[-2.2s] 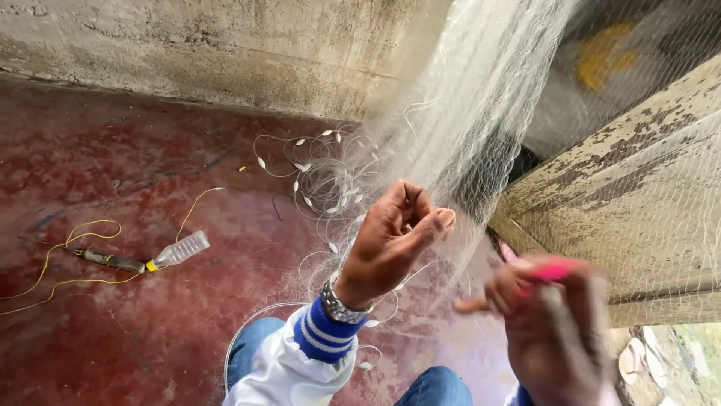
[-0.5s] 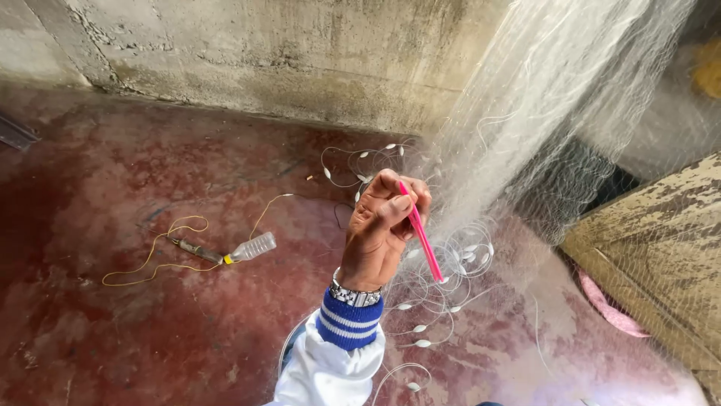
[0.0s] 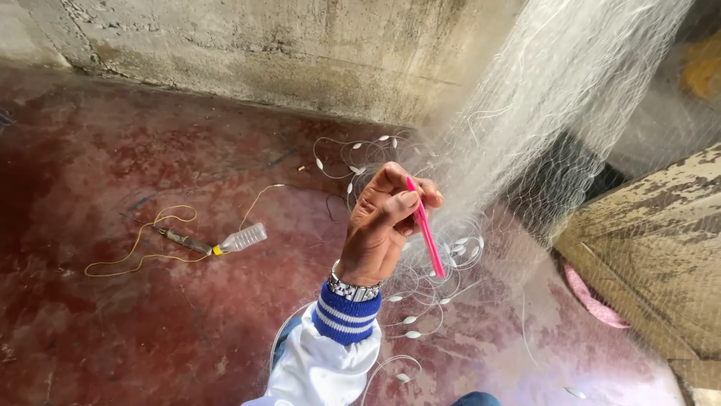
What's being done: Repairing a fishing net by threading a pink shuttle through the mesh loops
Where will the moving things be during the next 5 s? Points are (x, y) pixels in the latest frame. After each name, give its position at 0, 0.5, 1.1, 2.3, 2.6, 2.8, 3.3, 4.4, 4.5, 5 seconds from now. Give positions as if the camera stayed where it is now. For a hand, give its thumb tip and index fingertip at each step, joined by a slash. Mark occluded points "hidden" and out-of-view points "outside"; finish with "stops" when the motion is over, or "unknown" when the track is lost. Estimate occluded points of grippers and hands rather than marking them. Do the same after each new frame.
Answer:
pink netting shuttle: (426, 228) (439, 240) (430, 259) (433, 255) (432, 255) (432, 254) (436, 254) stops
small pink-handled scissors: hidden outside (536, 238) (515, 244) (507, 247) stops
white nylon fishing net with floats: (530, 118) (519, 108) (504, 106) (498, 115) (488, 118) (483, 119) (455, 121) (454, 116) (453, 116) (447, 118)
left hand: (413, 196)/(412, 194) (431, 216)/(429, 214) (430, 235)/(431, 228) (428, 224)/(423, 223) (428, 222)/(425, 221) (429, 222)/(424, 220) (433, 223)/(428, 219) (437, 226)/(432, 223) stops

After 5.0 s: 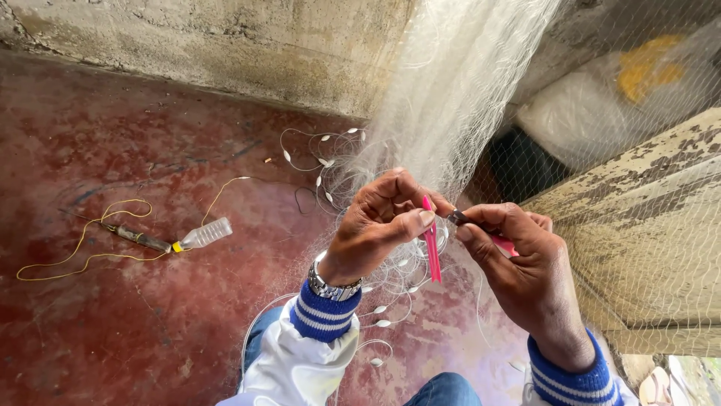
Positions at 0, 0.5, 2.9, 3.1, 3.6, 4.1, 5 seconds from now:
pink netting shuttle: (431, 239) (431, 239) (510, 294) (593, 344) (666, 369) outside outside
small pink-handled scissors: (489, 236) (487, 236) hidden hidden outside stops
white nylon fishing net with floats: (439, 107) (438, 108) (588, 261) (623, 287) (611, 289) (559, 285) (473, 203)
left hand: (430, 216)/(425, 213) (428, 215)/(424, 212) (506, 268)/(502, 263) (596, 318)/(586, 316) (677, 365)/(665, 331) (682, 375)/(667, 295) (435, 385)/(410, 332)
right hand: (464, 233)/(464, 225) (464, 233)/(463, 221) outside outside (666, 394)/(671, 358) outside/(531, 383) outside

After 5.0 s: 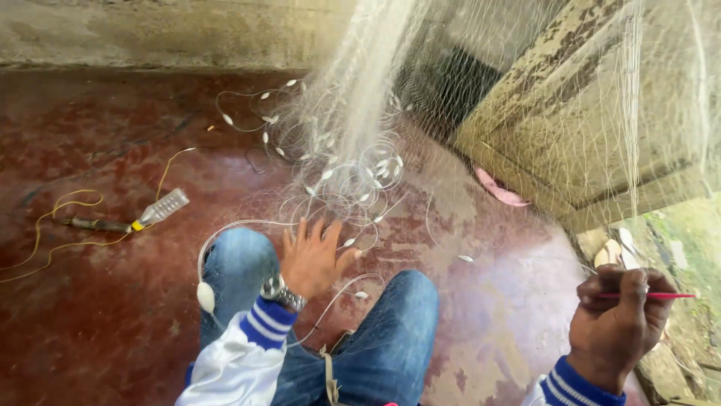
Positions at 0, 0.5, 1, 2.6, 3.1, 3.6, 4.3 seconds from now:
pink netting shuttle: (644, 295) (532, 311) (450, 323) hidden hidden (559, 363) (531, 352)
white nylon fishing net with floats: (360, 85) (358, 87) (338, 107) (351, 41) (339, 46) (349, 44) (346, 37)
left hand: (359, 252)/(340, 222) (389, 296)/(384, 279) (431, 364)/(431, 319) (404, 53)/(416, 46) (283, 74)/(280, 52) (326, 86)/(318, 77) (296, 66)/(306, 71)
right hand: (638, 269)/(635, 278) (720, 273)/(719, 255) (440, 318)/(443, 301) unknown

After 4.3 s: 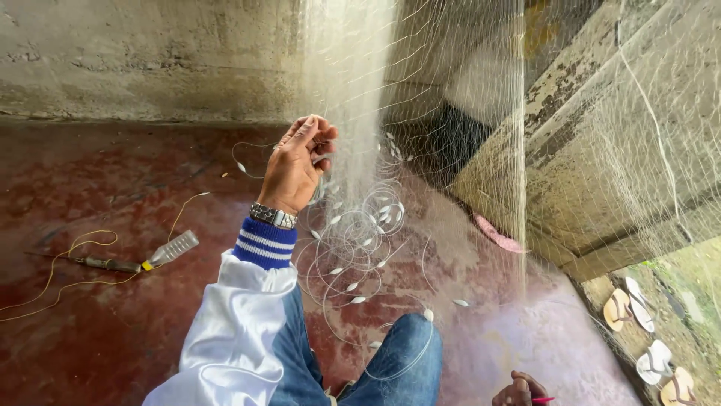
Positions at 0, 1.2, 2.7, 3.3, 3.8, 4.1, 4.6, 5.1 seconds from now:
pink netting shuttle: (541, 400) (396, 373) hidden hidden hidden hidden hidden hidden
small pink-handled scissors: hidden hidden hidden (336, 195) (275, 132) (269, 134) (280, 150) (267, 130)
white nylon fishing net with floats: (355, 101) (365, 93) (319, 60) (286, 70) (293, 76) (295, 78) (290, 81) (297, 76)
left hand: (313, 123)/(321, 127) (192, 103)/(182, 112) (294, 139)/(286, 136) (264, 138)/(257, 135) (263, 141)/(255, 133) (270, 143)/(263, 136) (237, 133)/(225, 125) (290, 147)/(273, 147)
right hand: (523, 379)/(514, 371) (382, 372)/(382, 350) (410, 324)/(396, 310) (375, 225)/(370, 216) (334, 174)/(333, 171) (335, 172)/(333, 167) (339, 182)/(336, 179) (335, 167)/(337, 164)

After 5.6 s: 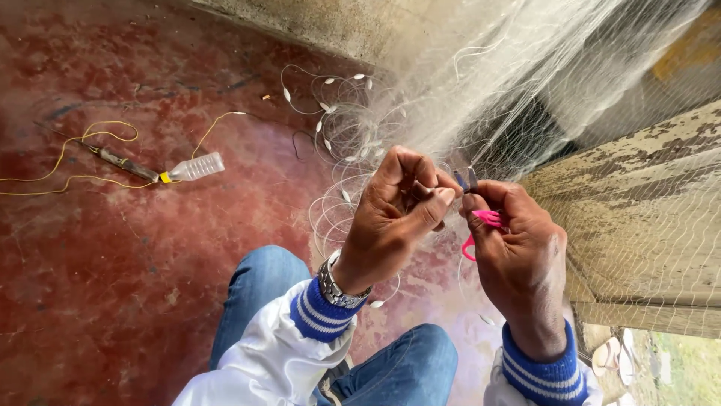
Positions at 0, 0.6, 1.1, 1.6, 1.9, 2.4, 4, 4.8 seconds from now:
small pink-handled scissors: (478, 214) (485, 207) (462, 235) (470, 231) (473, 228) (472, 217) hidden hidden
white nylon fishing net with floats: (479, 90) (473, 94) (482, 91) (482, 89) (488, 93) (497, 90) (456, 91) (486, 74)
left hand: (449, 193)/(429, 186) (443, 188)/(426, 180) (438, 186)/(422, 173) (445, 191)/(425, 177) (442, 186)/(422, 173) (426, 179)/(406, 171) (394, 151)/(378, 143) (438, 167)/(417, 156)
right hand: (471, 202)/(470, 193) (484, 196)/(478, 181) (461, 226)/(458, 216) (466, 218)/(459, 208) (468, 219)/(459, 205) (466, 201)/(469, 190) unknown

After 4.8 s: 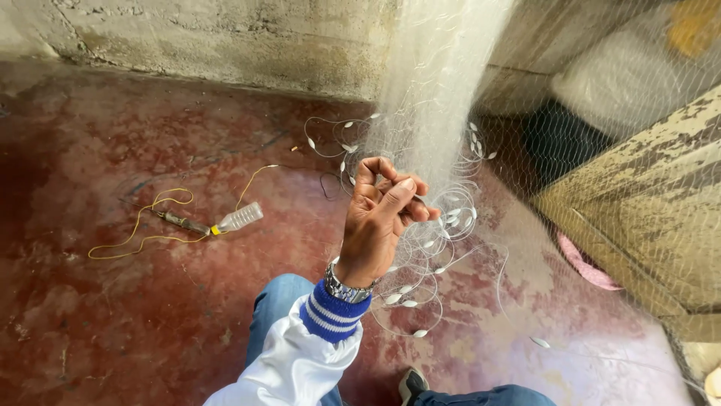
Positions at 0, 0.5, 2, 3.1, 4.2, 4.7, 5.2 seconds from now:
pink netting shuttle: hidden hidden (617, 226) (700, 290) (569, 262) (569, 234) (560, 228)
white nylon fishing net with floats: (434, 96) (460, 105) (577, 116) (540, 107) (559, 111) (544, 115) (546, 116)
left hand: (409, 182)/(391, 176) (429, 194)/(412, 186) (532, 228)/(507, 208) (494, 206)/(470, 190) (524, 232)/(500, 217) (502, 216)/(485, 206) (515, 225)/(492, 214)

